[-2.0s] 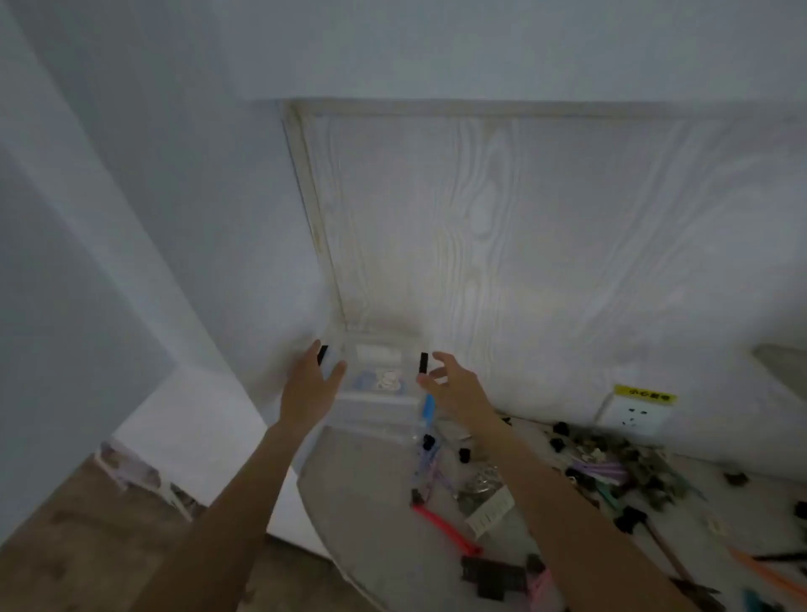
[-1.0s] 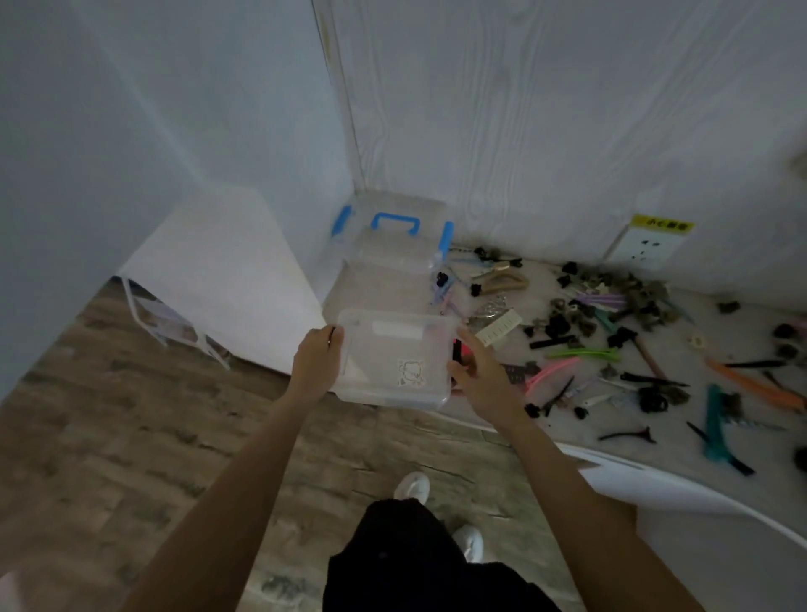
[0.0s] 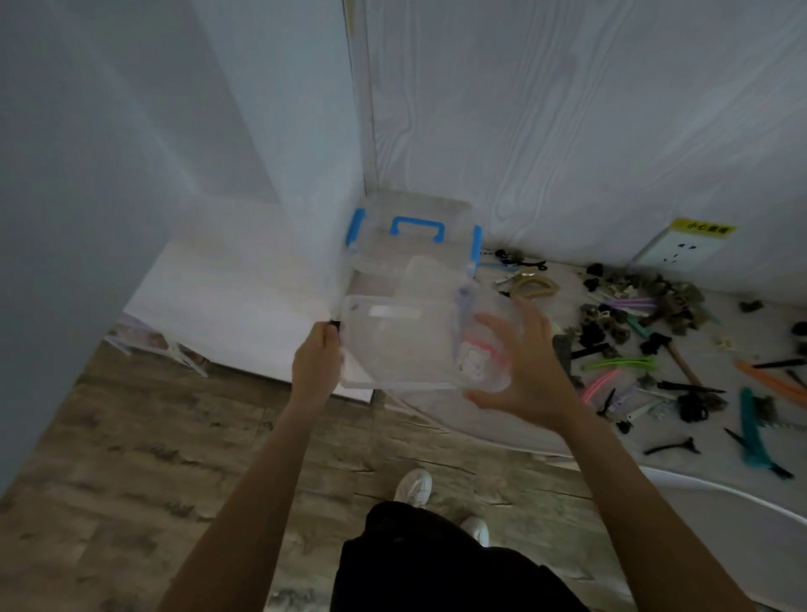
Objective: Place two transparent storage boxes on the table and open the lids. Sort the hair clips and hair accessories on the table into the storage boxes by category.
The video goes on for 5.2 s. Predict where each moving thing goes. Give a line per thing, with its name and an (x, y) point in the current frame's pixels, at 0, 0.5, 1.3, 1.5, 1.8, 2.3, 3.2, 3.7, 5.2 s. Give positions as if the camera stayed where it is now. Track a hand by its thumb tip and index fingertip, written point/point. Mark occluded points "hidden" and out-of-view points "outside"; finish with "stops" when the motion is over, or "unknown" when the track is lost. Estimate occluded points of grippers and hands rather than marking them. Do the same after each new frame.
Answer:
clear box with black latches: (401, 343) (345, 354) (424, 347) (422, 340) stops
clear lid with white sticker: (451, 326) (434, 386) (423, 362) (423, 362) (423, 362) (423, 362) (423, 362) (423, 362) hidden
clear lid with blue handle: (415, 233) (415, 233) (415, 233) (415, 233) (429, 240) (452, 251) (428, 212) stops
cream rectangular claw clip: (534, 342) (534, 342) (534, 342) (534, 342) (534, 342) (534, 342) (534, 342) (534, 342) (574, 320)
long red hair clip: (504, 350) (504, 350) (504, 350) (504, 350) (504, 350) (504, 350) (504, 350) (504, 350) (507, 373)
left hand: (333, 330)/(339, 346) (253, 343)/(272, 348) (374, 305)/(360, 289) (384, 263)/(362, 235) (387, 251)/(358, 225) (397, 241)/(392, 237) (412, 281)/(405, 283) (430, 276)/(430, 256) (513, 392)/(482, 381)
right hand: (463, 392)/(476, 314) (452, 438)/(458, 362) (507, 302)/(503, 282) (466, 250)/(486, 232) (491, 249)/(488, 246) (481, 299)/(482, 258) (497, 227)/(503, 212) (513, 275)/(517, 252) (531, 367)/(518, 342)

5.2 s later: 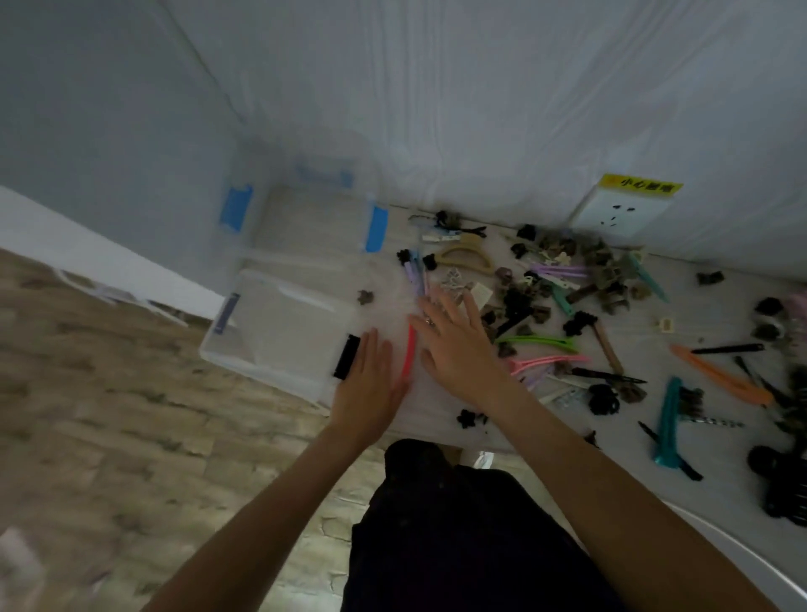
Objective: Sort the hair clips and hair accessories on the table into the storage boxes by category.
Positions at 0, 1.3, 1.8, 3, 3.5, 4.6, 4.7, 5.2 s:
tan claw clip: (464, 256) (464, 256) (478, 246) (313, 219) (308, 223) (319, 237) stops
cream rectangular claw clip: (477, 299) (495, 301) (489, 294) (466, 261) (328, 200) (342, 244) stops
dark gray rectangular claw clip: hidden (506, 333) (487, 336) (487, 336) (487, 336) (497, 320) (510, 333) (507, 319)
long red hair clip: (409, 353) hidden (441, 343) stops
long coral pink hair clip: (542, 363) (519, 345) hidden hidden (544, 342) stops
long green hair clip: (538, 342) (548, 327) hidden hidden (560, 328) stops
left hand: (404, 378)/(382, 361) (513, 344)/(472, 288) (476, 252)/(475, 211) (331, 220)/(311, 217) (325, 226)/(318, 213) (493, 331)/(506, 293) (504, 349)/(514, 303) (513, 337)/(517, 293)
right hand: (427, 350)/(417, 321) (505, 364)/(551, 337) (491, 320)/(489, 278) (449, 264)/(461, 233) (308, 229)/(333, 172) (557, 394)/(562, 369) (553, 397)/(570, 365) (591, 281)/(622, 245)

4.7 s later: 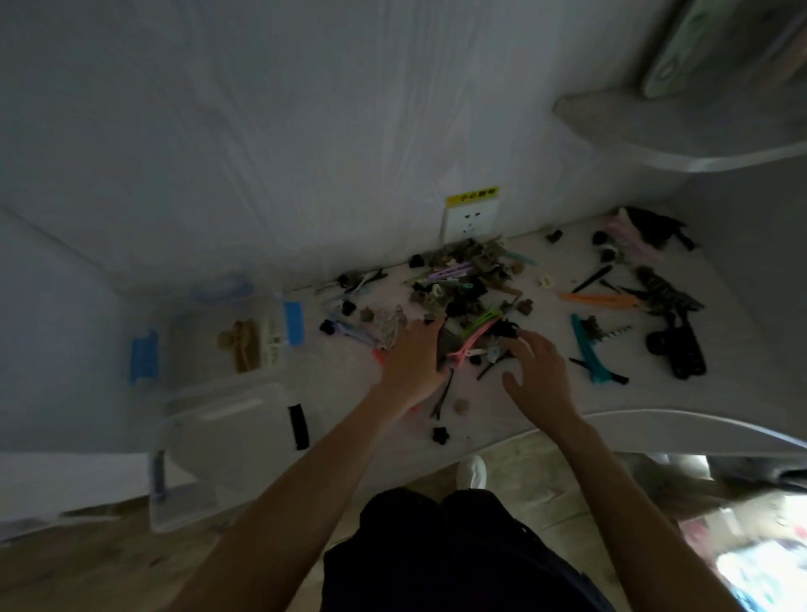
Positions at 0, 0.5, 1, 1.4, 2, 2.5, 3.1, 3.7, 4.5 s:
dark gray rectangular claw clip: (448, 344) (440, 335) (233, 319) (204, 335) (200, 337) (196, 339) hidden hidden hidden
olive wavy claw clip: (492, 262) (488, 260) (436, 290) (306, 313) (191, 342) (199, 348) (199, 348) hidden hidden
large black claw clip: (677, 347) (677, 347) (677, 347) hidden hidden hidden (676, 345) (651, 352) (703, 361)
left hand: (450, 360)/(439, 320) (451, 346)/(436, 311) (238, 318)/(209, 294) (223, 342)/(193, 333) (163, 372)/(138, 334) (271, 321)/(282, 303) (589, 351)/(591, 319) (613, 324)/(606, 313) (670, 309)/(666, 281)
right hand: (506, 378)/(504, 346) (484, 276)/(490, 241) (439, 299)/(448, 285) (311, 319)/(320, 305) (176, 346)/(184, 317) (343, 336)/(335, 323) (676, 359)/(691, 331) (643, 355)/(647, 337) (690, 362)/(708, 341)

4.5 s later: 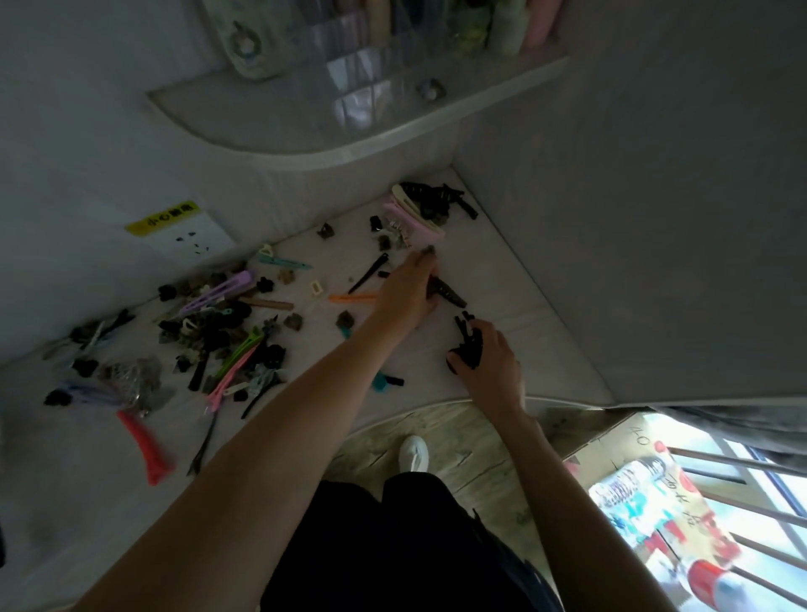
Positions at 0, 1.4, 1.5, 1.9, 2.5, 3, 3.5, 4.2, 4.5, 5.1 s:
large black claw clip: (468, 344) outside outside outside outside outside outside stops
dark brown claw clip: (440, 285) outside outside outside outside outside outside outside hidden hidden
small black claw clip: (274, 356) (274, 356) (274, 356) (274, 356) (274, 356) (274, 356) (274, 356) (274, 356) (276, 346) (277, 339)
long orange hair clip: (354, 297) (354, 297) (354, 297) (354, 297) (354, 297) (354, 297) (354, 297) (354, 297) (354, 297) (336, 333)
left hand: (437, 293)/(432, 262) outside outside outside outside outside outside (186, 370)/(184, 335) (279, 351)/(264, 321) (270, 350)/(249, 327)
right hand: (451, 351)/(471, 322) outside outside outside outside outside outside (263, 368)/(264, 351) (397, 292)/(398, 257) (341, 303)/(337, 278)

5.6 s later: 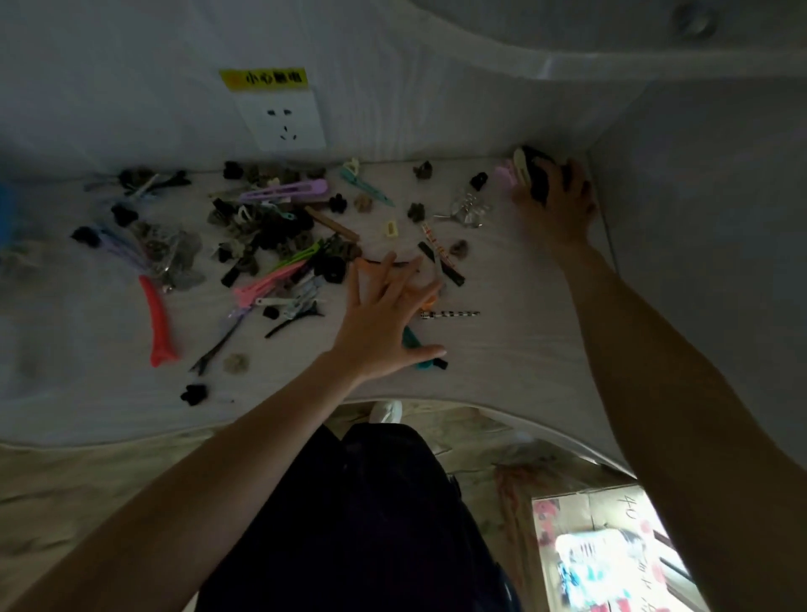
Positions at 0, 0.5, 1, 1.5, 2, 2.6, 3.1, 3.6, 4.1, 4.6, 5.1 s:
black slotted claw clip: (542, 174) (413, 204) (380, 214) (380, 214) (374, 187) (43, 177) outside outside stops
small black claw clip: (330, 268) (330, 268) (330, 268) (290, 277) (285, 258) outside outside hidden hidden hidden hidden
silver wire claw clip: (173, 252) (173, 252) (173, 252) (173, 252) (173, 252) hidden hidden (171, 247) (203, 250) (146, 204) outside
small shiny silver claw clip: (468, 209) (389, 257) (347, 259) (347, 259) (347, 259) (347, 259) (347, 259) (347, 259) (345, 253) (276, 217) (70, 178)
long teal hair clip: (416, 347) (361, 324) (288, 327) stops
long orange hair clip: (397, 280) (391, 300) (315, 324) stops
long light pink hair clip: (508, 175) (393, 228) (381, 239) stops
long cream hair clip: (522, 168) (392, 208) (368, 216) stops
left hand: (444, 349)/(438, 281) (365, 297)/(364, 266) (305, 329)/(280, 287) (281, 295)/(261, 265) (287, 259)/(277, 241) outside outside (146, 258)/(140, 214) (193, 255)/(173, 203) (143, 217)/(115, 163) outside
right hand: (510, 186)/(539, 163) (393, 232)/(403, 197) (383, 380)/(432, 315) (363, 277)/(378, 251) (356, 206)/(377, 177) outside/(9, 162) outside (215, 278)/(224, 233) (316, 257)/(337, 236) (232, 202)/(251, 194) (43, 141)/(36, 151)

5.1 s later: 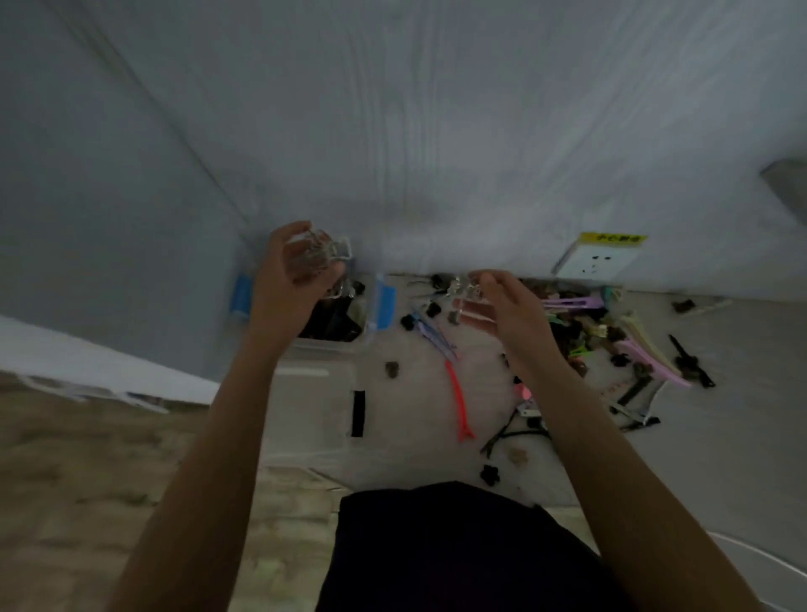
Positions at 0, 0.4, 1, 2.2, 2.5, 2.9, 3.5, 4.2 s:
silver wire claw clip: (322, 256) (317, 313) (318, 324) (296, 318) stops
small shiny silver claw clip: (464, 294) (355, 274) (330, 276) hidden hidden hidden hidden hidden
long red hair clip: (459, 400) (459, 400) (459, 400) (459, 400) (473, 407) (445, 350) (474, 349) (489, 372)
long coral pink hair clip: (534, 381) (534, 381) (534, 381) (534, 381) (534, 381) (520, 390) (518, 384) (526, 354)
left hand: (340, 268)/(315, 229) (319, 329)/(321, 289) (312, 312)/(326, 303) (440, 396)/(473, 391) (462, 416)/(473, 411) (443, 347)/(445, 336) (461, 356)/(461, 351) (492, 384)/(483, 371)
right hand: (483, 276)/(467, 279) (351, 249)/(349, 248) (336, 278)/(335, 268) (534, 415)/(523, 400) (526, 444)/(521, 429) (530, 379)/(527, 368) (538, 381)/(532, 366) (542, 365)/(540, 352)

